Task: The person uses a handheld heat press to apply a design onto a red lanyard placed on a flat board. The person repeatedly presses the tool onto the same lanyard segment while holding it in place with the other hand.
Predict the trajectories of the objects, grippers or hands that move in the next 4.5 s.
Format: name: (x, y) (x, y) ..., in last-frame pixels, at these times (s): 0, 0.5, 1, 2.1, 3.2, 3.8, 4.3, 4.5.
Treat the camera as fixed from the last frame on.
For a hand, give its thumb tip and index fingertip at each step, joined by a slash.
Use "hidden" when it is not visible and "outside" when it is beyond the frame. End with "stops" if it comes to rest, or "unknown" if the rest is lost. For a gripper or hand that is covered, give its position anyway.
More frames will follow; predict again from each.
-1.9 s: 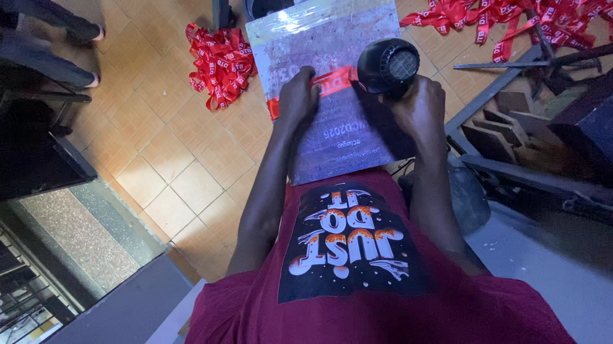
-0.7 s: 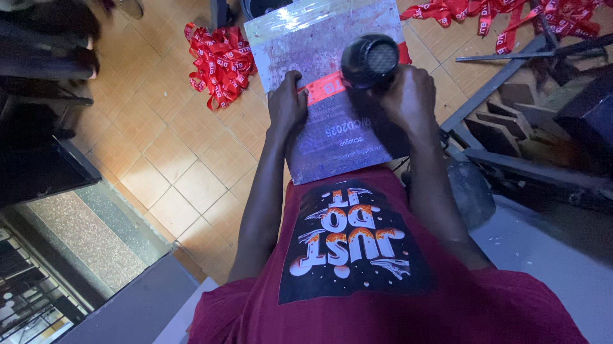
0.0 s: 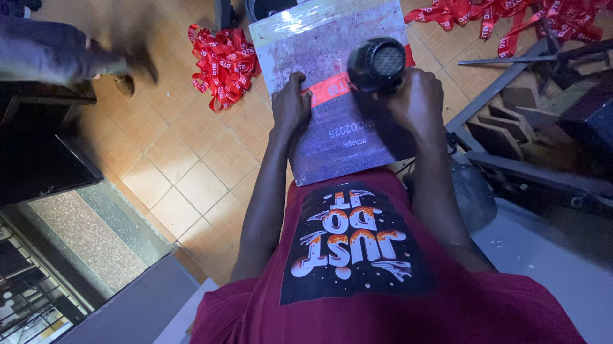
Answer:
black hair dryer: (376, 66) (346, 84) (385, 72) (350, 72) (375, 68) (341, 86) (384, 66) (364, 71)
red printed lanyard: (338, 85) (317, 94) (342, 83) (324, 92) (339, 86) (315, 93) (341, 83) (331, 86)
right hand: (377, 93)/(393, 87) (352, 109)/(363, 99) (384, 101)/(397, 94) (353, 98)/(365, 81) (377, 97)/(391, 87) (352, 110)/(358, 102) (387, 91)/(397, 87) (365, 98)/(378, 90)

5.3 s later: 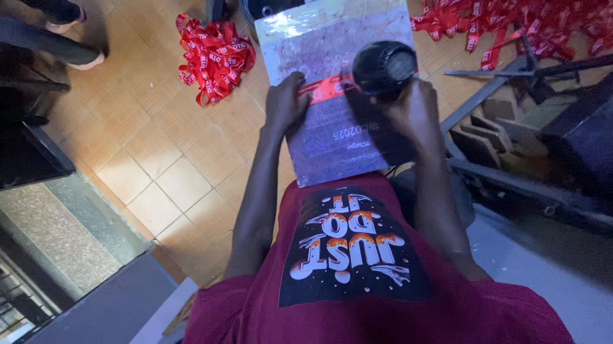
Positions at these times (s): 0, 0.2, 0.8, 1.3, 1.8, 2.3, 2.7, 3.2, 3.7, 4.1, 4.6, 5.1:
black hair dryer: (385, 70) (369, 76) (349, 79) (372, 69) (351, 79) (348, 78) (361, 85) (355, 83) (387, 67) (353, 76) (373, 74) (361, 85)
red printed lanyard: (337, 86) (332, 86) (315, 91) (335, 85) (321, 90) (317, 90) (329, 87) (322, 89) (340, 84) (320, 92) (337, 85) (329, 87)
left hand: (309, 93)/(304, 77) (314, 88)/(313, 78) (305, 89)/(302, 83) (302, 87)/(299, 85) (303, 88)/(299, 88) (304, 88)/(301, 88) (304, 88)/(300, 89) (314, 87)/(309, 72) (290, 107)/(285, 91) (308, 91)/(308, 80) stops
right hand: (373, 100)/(392, 95) (372, 106)/(387, 91) (353, 103)/(368, 94) (375, 97)/(387, 86) (356, 107)/(367, 96) (353, 104)/(365, 96) (365, 110)/(379, 102) (357, 110)/(371, 98) (389, 95)/(401, 89) (358, 101)/(370, 92) (375, 100)/(388, 92) (366, 108)/(380, 101)

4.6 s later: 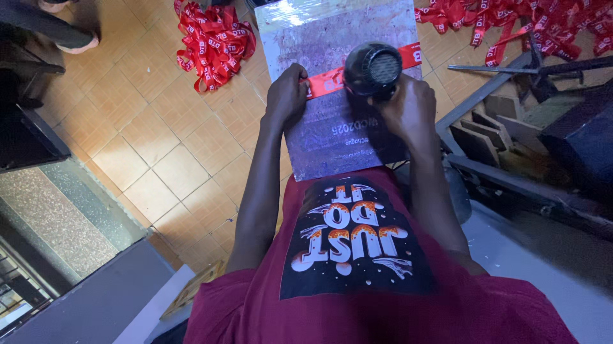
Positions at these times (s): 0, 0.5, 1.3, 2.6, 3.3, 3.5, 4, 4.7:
black hair dryer: (373, 71) (360, 82) (371, 63) (351, 73) (339, 80) (357, 75) (347, 82) (363, 77)
red printed lanyard: (336, 80) (328, 82) (336, 79) (319, 86) (309, 90) (324, 84) (315, 88) (330, 82)
right hand: (374, 98)/(387, 91) (365, 106)/(380, 99) (371, 94)/(385, 84) (354, 101)/(369, 91) (348, 105)/(358, 95) (360, 101)/(373, 93) (352, 109)/(363, 99) (363, 105)/(379, 94)

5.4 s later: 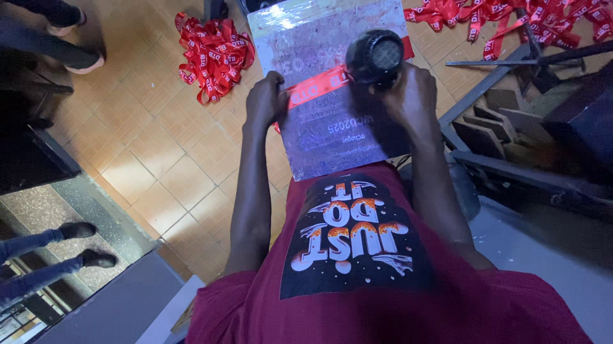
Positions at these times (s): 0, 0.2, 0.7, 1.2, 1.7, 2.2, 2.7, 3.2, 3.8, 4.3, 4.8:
black hair dryer: (374, 59) (347, 66) (374, 57) (361, 72) (351, 77) (377, 66) (376, 65) (350, 73) (346, 72) (368, 60) (353, 73)
red printed lanyard: (332, 79) (319, 86) (336, 78) (328, 82) (318, 86) (337, 78) (335, 75) (319, 81) (314, 82) (332, 76) (321, 79)
left hand: (284, 94)/(280, 82) (307, 90)/(301, 75) (307, 88)/(302, 74) (309, 85)/(302, 72) (311, 86)/(304, 73) (307, 91)/(299, 74) (290, 96)/(280, 82) (302, 88)/(296, 75) stops
right hand: (371, 88)/(389, 78) (348, 93)/(364, 82) (373, 85)/(388, 79) (368, 97)/(377, 89) (357, 105)/(367, 95) (375, 94)/(391, 88) (374, 91)/(388, 85) (354, 97)/(366, 89) (352, 98)/(363, 87) (367, 90)/(382, 80) (357, 100)/(370, 90)

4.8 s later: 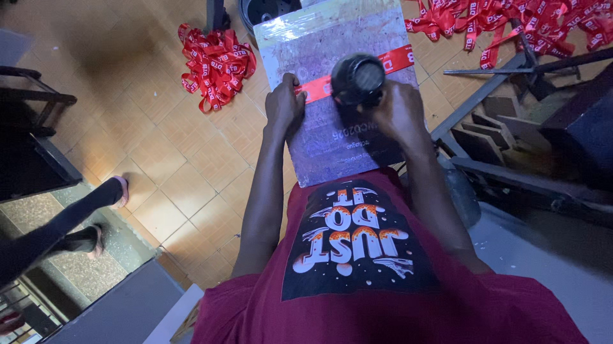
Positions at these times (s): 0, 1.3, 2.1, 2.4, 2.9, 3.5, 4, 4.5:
black hair dryer: (357, 80) (352, 73) (346, 83) (372, 75) (362, 88) (369, 82) (355, 74) (368, 66)
red printed lanyard: (325, 87) (329, 91) (316, 96) (336, 88) (329, 90) (335, 87) (328, 90) (336, 89)
left hand: (304, 93)/(297, 84) (321, 86)/(323, 80) (308, 96)/(303, 87) (308, 95)/(303, 87) (309, 95)/(305, 86) (324, 85)/(317, 81) (323, 90)/(322, 79) (315, 95)/(312, 81)
right hand: (361, 107)/(373, 96) (356, 98)/(367, 89) (351, 106)/(364, 98) (374, 103)/(386, 96) (367, 113)/(378, 103) (368, 109)/(383, 100) (356, 101)/(370, 91) (366, 93)/(384, 82)

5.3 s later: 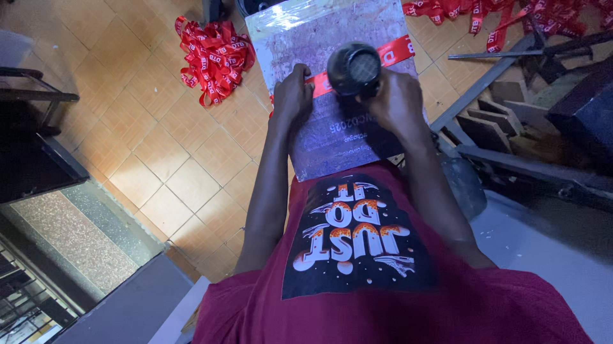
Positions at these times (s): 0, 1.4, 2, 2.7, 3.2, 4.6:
black hair dryer: (353, 71) (367, 58) (366, 61) (363, 65) (360, 74) (371, 65)
left hand: (312, 84)/(308, 73) (307, 94)/(299, 76) (302, 93)/(296, 76) (305, 85)/(299, 75) (309, 88)/(301, 74) (303, 93)/(296, 76)
right hand: (361, 94)/(371, 85) (367, 82)/(384, 77) (364, 89)/(382, 80) (369, 90)/(380, 85) (368, 101)/(379, 90) (374, 95)/(387, 85)

